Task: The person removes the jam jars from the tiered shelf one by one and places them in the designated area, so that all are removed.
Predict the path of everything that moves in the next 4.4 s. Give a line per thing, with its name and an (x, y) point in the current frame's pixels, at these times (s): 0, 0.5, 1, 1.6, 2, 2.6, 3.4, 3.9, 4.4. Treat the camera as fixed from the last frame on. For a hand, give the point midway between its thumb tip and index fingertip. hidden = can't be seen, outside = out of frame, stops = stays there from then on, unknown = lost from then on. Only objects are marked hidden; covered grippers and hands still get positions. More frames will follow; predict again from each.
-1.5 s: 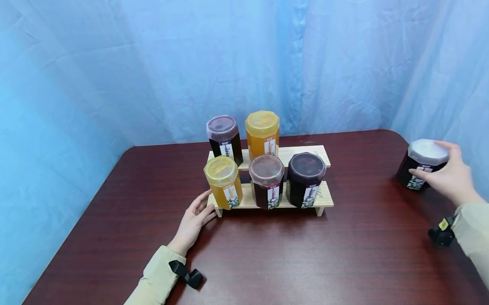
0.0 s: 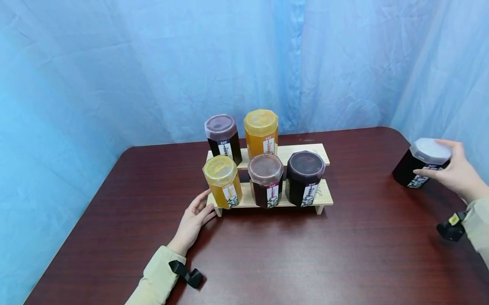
right hand: (427, 153) (428, 153) (426, 150) (404, 155) (381, 158) (349, 155) (300, 141) (277, 137) (266, 130)

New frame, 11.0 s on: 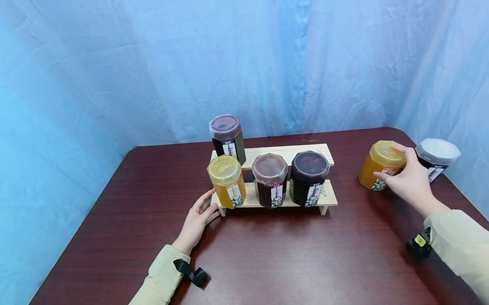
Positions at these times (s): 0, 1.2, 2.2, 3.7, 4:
right hand: (386, 159) (389, 155) (398, 161) (345, 137) (325, 131)

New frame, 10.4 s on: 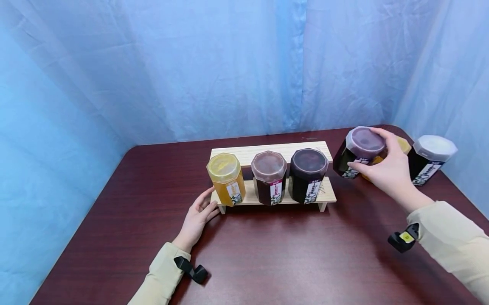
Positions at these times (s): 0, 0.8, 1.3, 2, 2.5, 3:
dark jam jar with light purple lid: (358, 152) (349, 166) (348, 163) stops
right hand: (361, 146) (352, 158) (351, 156) (353, 156) (360, 159) (348, 162)

